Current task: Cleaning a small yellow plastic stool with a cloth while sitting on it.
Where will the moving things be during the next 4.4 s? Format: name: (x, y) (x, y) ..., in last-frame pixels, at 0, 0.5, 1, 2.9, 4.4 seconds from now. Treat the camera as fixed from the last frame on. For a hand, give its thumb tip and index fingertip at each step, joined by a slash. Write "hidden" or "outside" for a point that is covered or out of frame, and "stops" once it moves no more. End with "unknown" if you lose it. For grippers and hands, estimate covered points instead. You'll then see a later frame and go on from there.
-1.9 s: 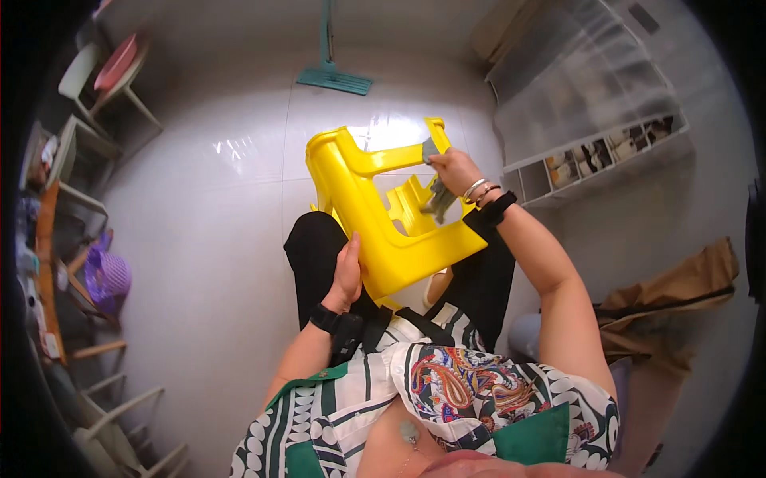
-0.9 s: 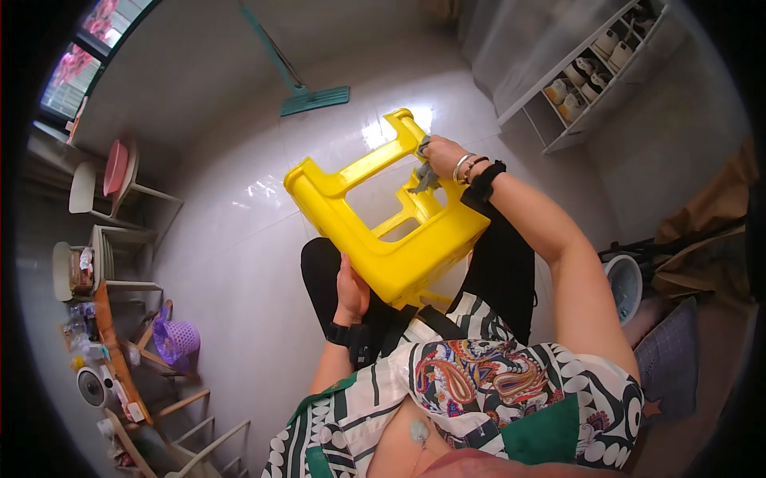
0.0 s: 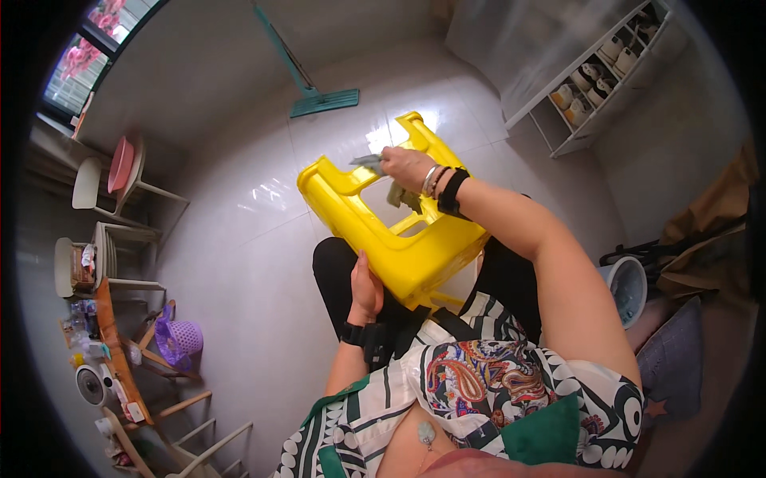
yellow plastic stool: (392, 227) (392, 224) (396, 224) hidden (380, 214)
gray cleaning cloth: (383, 176) (331, 201) (342, 199) (418, 159) (494, 190)
right hand: (394, 173)/(389, 169) (351, 204)/(348, 202) (371, 204)/(362, 198) (424, 159)/(424, 148) (512, 169)/(500, 169)

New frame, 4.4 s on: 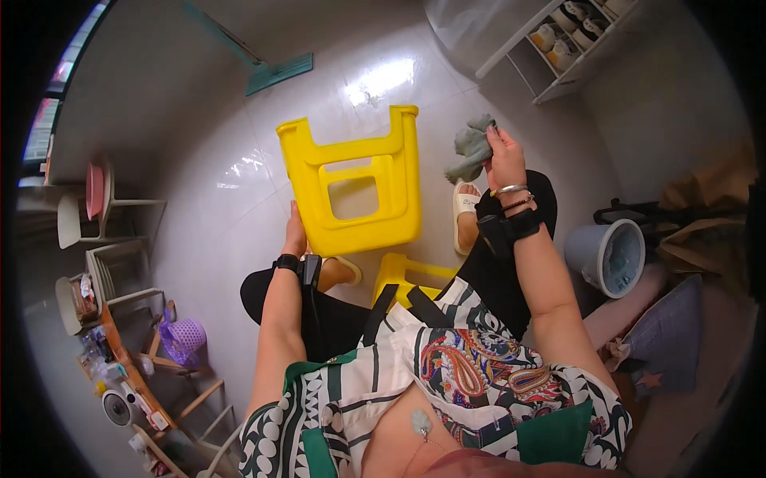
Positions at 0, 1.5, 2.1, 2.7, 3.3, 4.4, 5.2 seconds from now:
yellow plastic stool: (353, 182) (353, 206) (350, 205) (344, 200) (341, 199) stops
gray cleaning cloth: (470, 149) (390, 159) (390, 153) (375, 161) (376, 142) (403, 151) (388, 176)
left hand: (294, 201)/(313, 202) (389, 264)/(368, 251) (387, 262)/(366, 251) (383, 257)/(362, 245) (380, 257)/(356, 247) stops
right hand: (490, 125)/(476, 125) (403, 179)/(396, 159) (403, 169)/(399, 159) (392, 186)/(387, 167) (392, 167)/(387, 146) (397, 168)/(397, 154) (389, 192)/(388, 172)

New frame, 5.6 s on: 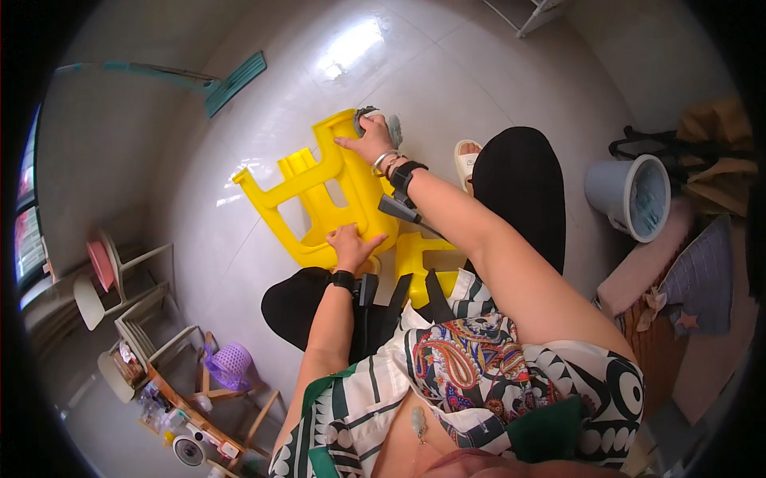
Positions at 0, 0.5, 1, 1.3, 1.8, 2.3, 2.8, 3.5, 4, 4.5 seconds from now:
gray cleaning cloth: (381, 123) (367, 122) (364, 131) (338, 145) (347, 134) (338, 123) (348, 127) (362, 138) stops
right hand: (340, 139)/(359, 122) (344, 140)/(352, 123) (343, 142)/(340, 132) (343, 152)/(345, 142) (341, 126)/(343, 109) (342, 125)/(347, 108) (351, 121)/(345, 109) stops

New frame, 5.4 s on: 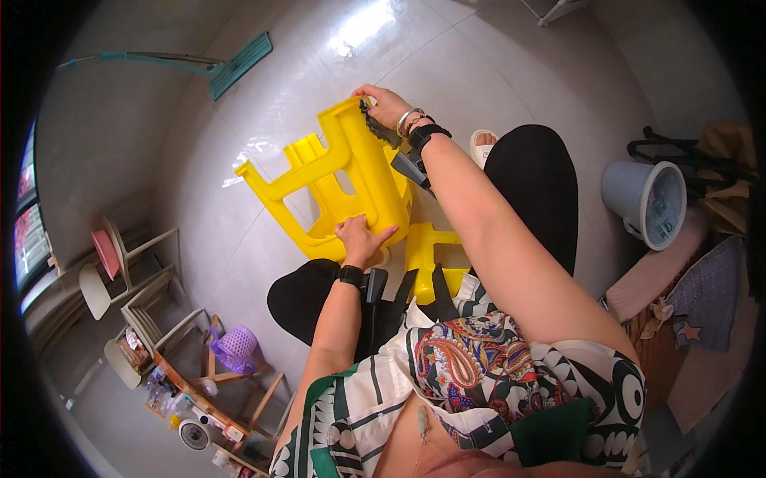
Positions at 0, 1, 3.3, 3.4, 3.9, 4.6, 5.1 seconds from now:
gray cleaning cloth: (378, 127) (381, 129) (407, 126) (403, 120) (393, 119) (396, 128) (395, 125)
right hand: (366, 112)/(353, 100) (366, 103)/(370, 101) (366, 115)/(360, 109) (365, 118)/(360, 110) (347, 122)/(342, 115) (348, 124)/(344, 116) (358, 122)/(358, 111)

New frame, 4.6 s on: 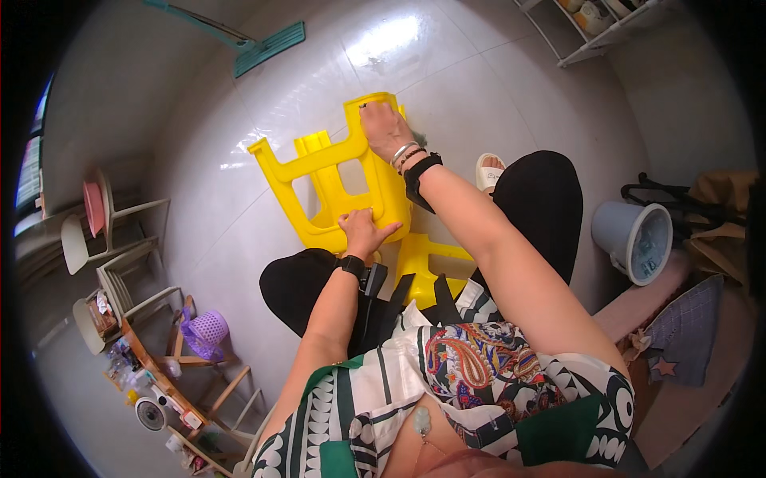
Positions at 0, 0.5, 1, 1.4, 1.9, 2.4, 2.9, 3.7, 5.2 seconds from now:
gray cleaning cloth: (414, 136) (414, 133) (413, 118) (359, 95) (379, 104) (393, 118) (425, 131) (424, 135) (419, 146)
right hand: (369, 124)/(366, 114) (379, 123)/(380, 113) (361, 99)/(353, 91) (365, 99)/(362, 95) (378, 95)/(375, 86) (390, 108)/(390, 101) (389, 100)/(387, 98) (395, 103)/(394, 98) (384, 107)/(383, 103)

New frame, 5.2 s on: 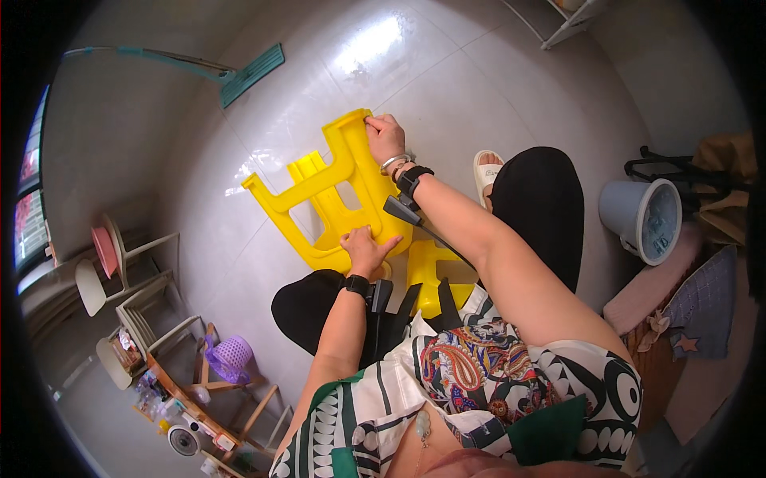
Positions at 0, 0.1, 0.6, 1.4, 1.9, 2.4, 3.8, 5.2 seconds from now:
gray cleaning cloth: (408, 157) (408, 151) (398, 143) (400, 145) (400, 149) (405, 151) (397, 142) (368, 142)
right hand: (368, 123)/(366, 119) (367, 124)/(365, 120) (347, 141)/(341, 133) (357, 151)/(350, 142) (352, 142)/(344, 132) (363, 138)/(354, 123) (354, 139)/(343, 128) (356, 129)/(350, 129)

